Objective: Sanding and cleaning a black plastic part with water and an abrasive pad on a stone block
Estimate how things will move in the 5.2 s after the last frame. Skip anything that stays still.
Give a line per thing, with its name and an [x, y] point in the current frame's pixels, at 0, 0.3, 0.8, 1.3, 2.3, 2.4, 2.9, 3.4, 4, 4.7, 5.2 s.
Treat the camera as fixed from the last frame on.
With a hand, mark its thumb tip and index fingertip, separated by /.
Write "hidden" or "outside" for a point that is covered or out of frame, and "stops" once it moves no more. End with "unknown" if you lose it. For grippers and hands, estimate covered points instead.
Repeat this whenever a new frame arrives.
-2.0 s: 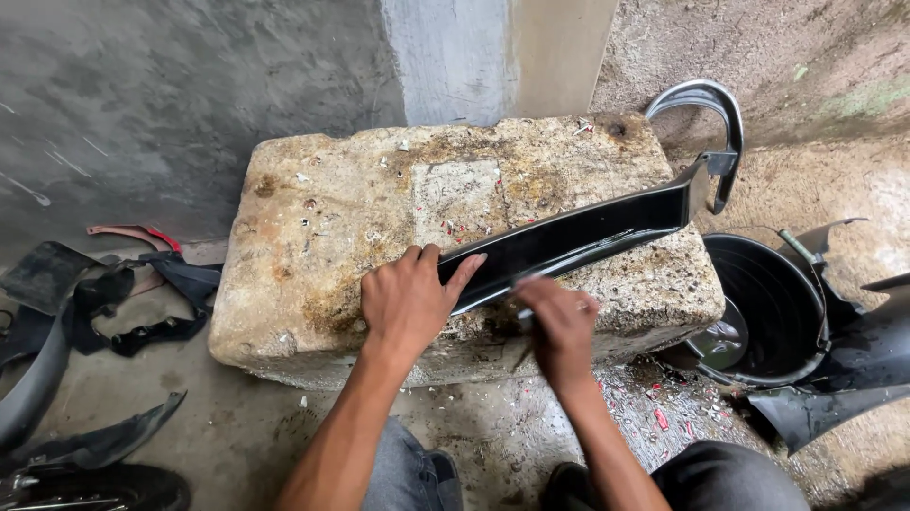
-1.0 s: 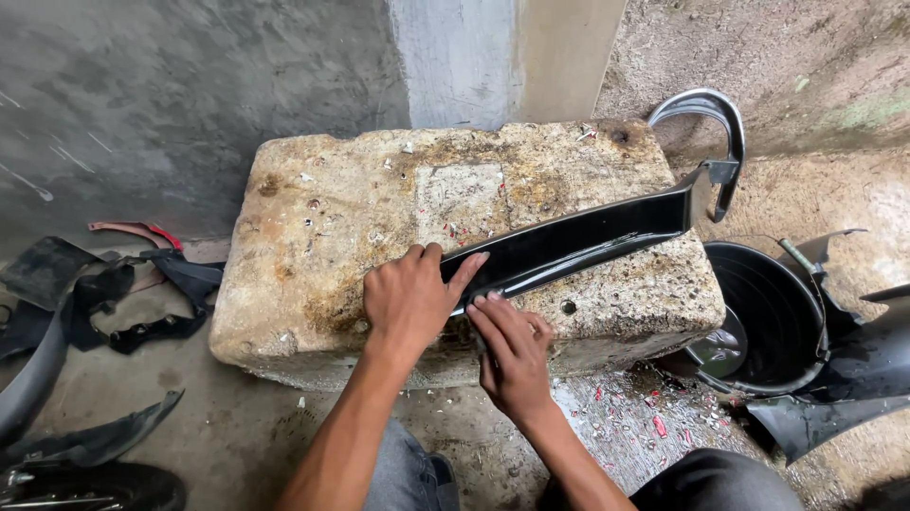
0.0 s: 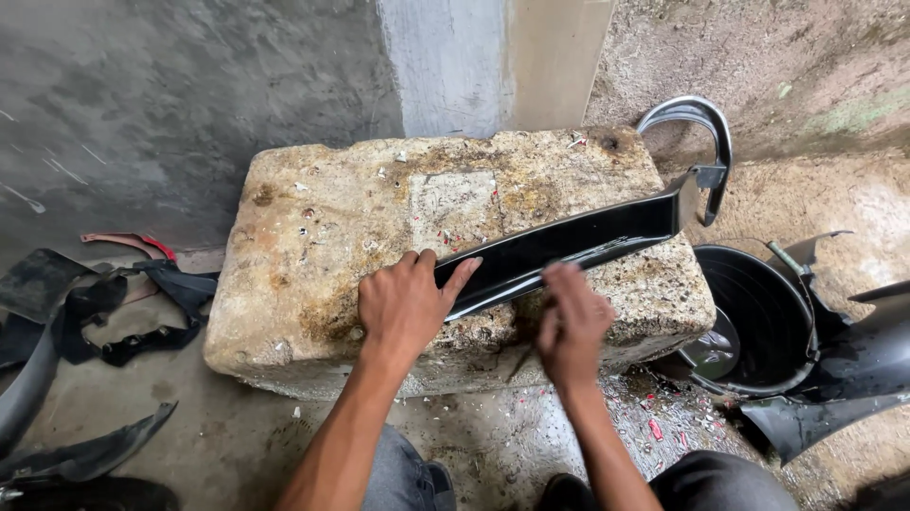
small dark abrasive pad: [550, 281] [533, 285] [502, 298] [509, 296] [634, 243] [574, 266] [636, 244] [665, 241] [671, 243] [618, 252] [656, 243]
right hand: [554, 289]/[538, 273] [543, 298]/[522, 277] [514, 321]/[495, 296] [519, 315]/[499, 297] [634, 261]/[632, 228] [573, 275]/[561, 256] [635, 263]/[630, 232] [660, 263]/[661, 233] [665, 260]/[662, 235] [619, 266]/[609, 243] [652, 262]/[649, 235]

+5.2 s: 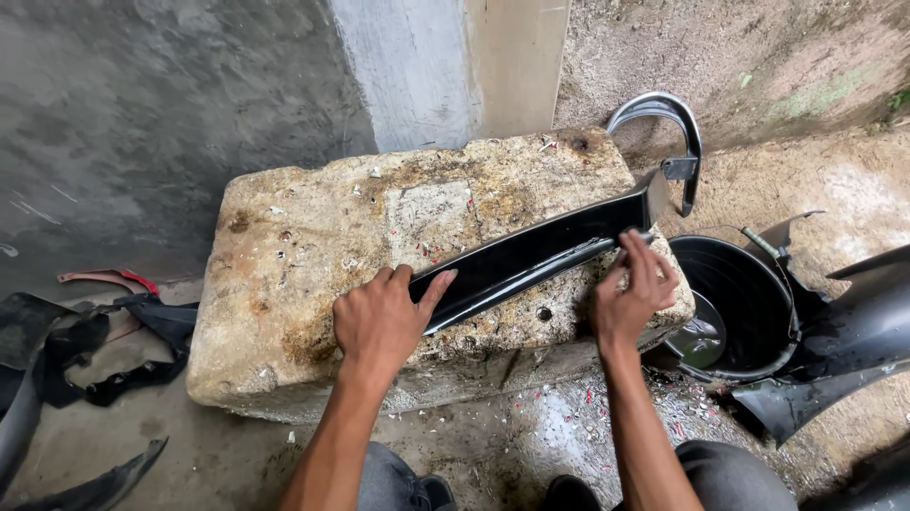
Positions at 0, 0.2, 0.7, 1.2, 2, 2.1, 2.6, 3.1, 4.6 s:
small dark abrasive pad: [627, 240] [554, 266] [560, 264] [589, 252] [599, 246] [632, 234] [628, 232] [612, 239] [448, 310]
right hand: [625, 258]/[620, 233] [554, 278]/[545, 264] [565, 273]/[555, 258] [591, 262]/[580, 250] [605, 258]/[591, 241] [633, 251]/[628, 229] [628, 247]/[622, 225] [616, 257]/[604, 233] [459, 334]/[442, 305]

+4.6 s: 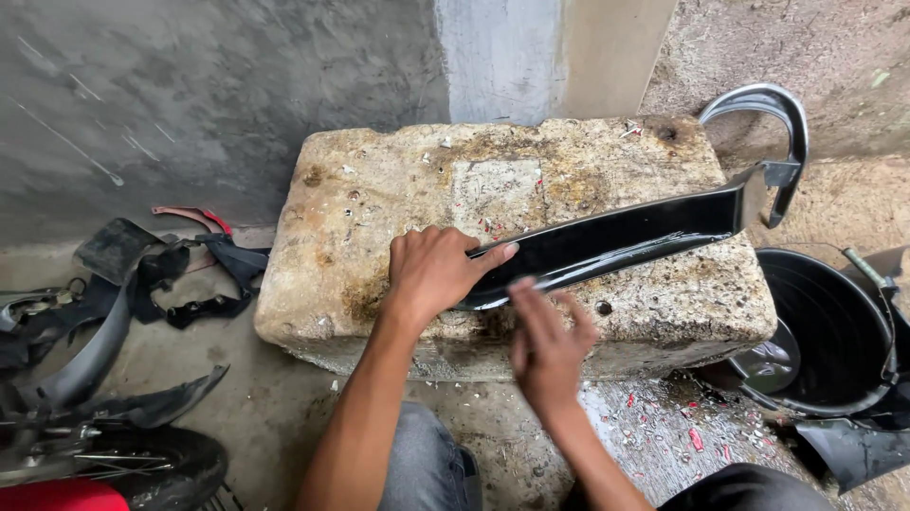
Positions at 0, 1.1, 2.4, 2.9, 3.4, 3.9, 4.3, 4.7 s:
small dark abrasive pad: [518, 292] [527, 296] [492, 303] [516, 299] [554, 286] [578, 279] [584, 276] [493, 305]
right hand: [525, 318]/[514, 286] [527, 324]/[518, 288] [496, 332]/[495, 302] [518, 325]/[505, 294] [556, 306]/[541, 276] [578, 308]/[568, 271] [595, 301]/[584, 266] [502, 328]/[492, 303]

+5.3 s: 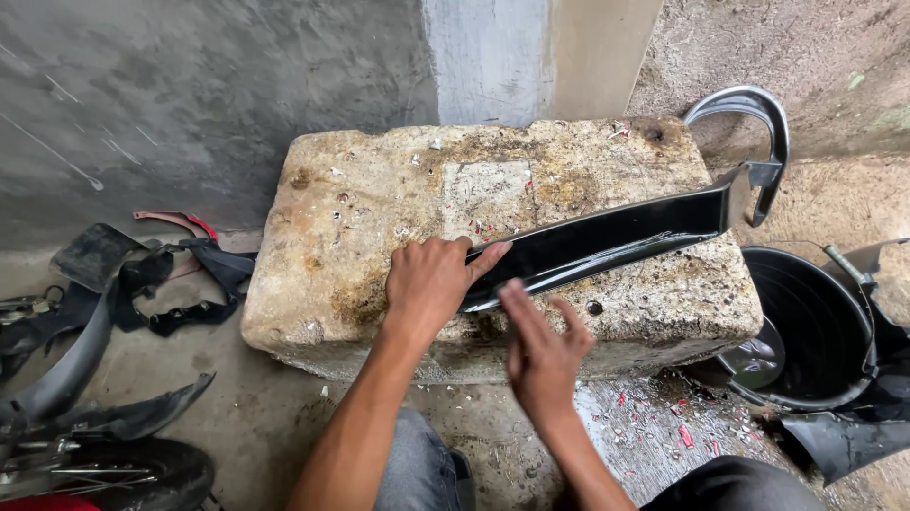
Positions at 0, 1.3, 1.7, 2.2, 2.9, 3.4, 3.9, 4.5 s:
small dark abrasive pad: [506, 294] [569, 277] [511, 296] [485, 306] [524, 288] [482, 304] [509, 296] [511, 294]
right hand: [514, 317]/[507, 289] [579, 303]/[572, 267] [524, 318]/[509, 291] [498, 329]/[482, 305] [533, 314]/[517, 286] [493, 330]/[477, 304] [514, 316]/[506, 286] [505, 320]/[493, 286]

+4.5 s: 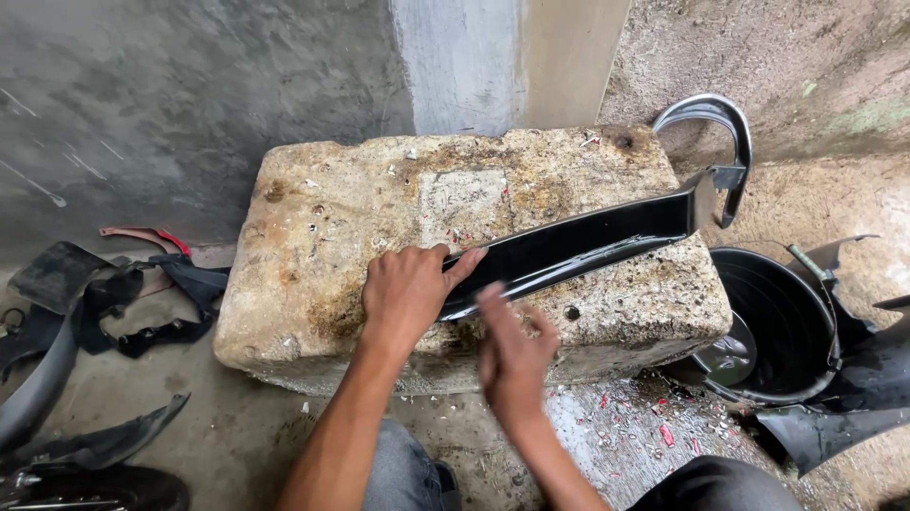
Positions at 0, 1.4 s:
small dark abrasive pad: [488, 298] [554, 275]
right hand: [483, 325]/[469, 291] [566, 292]/[546, 272]

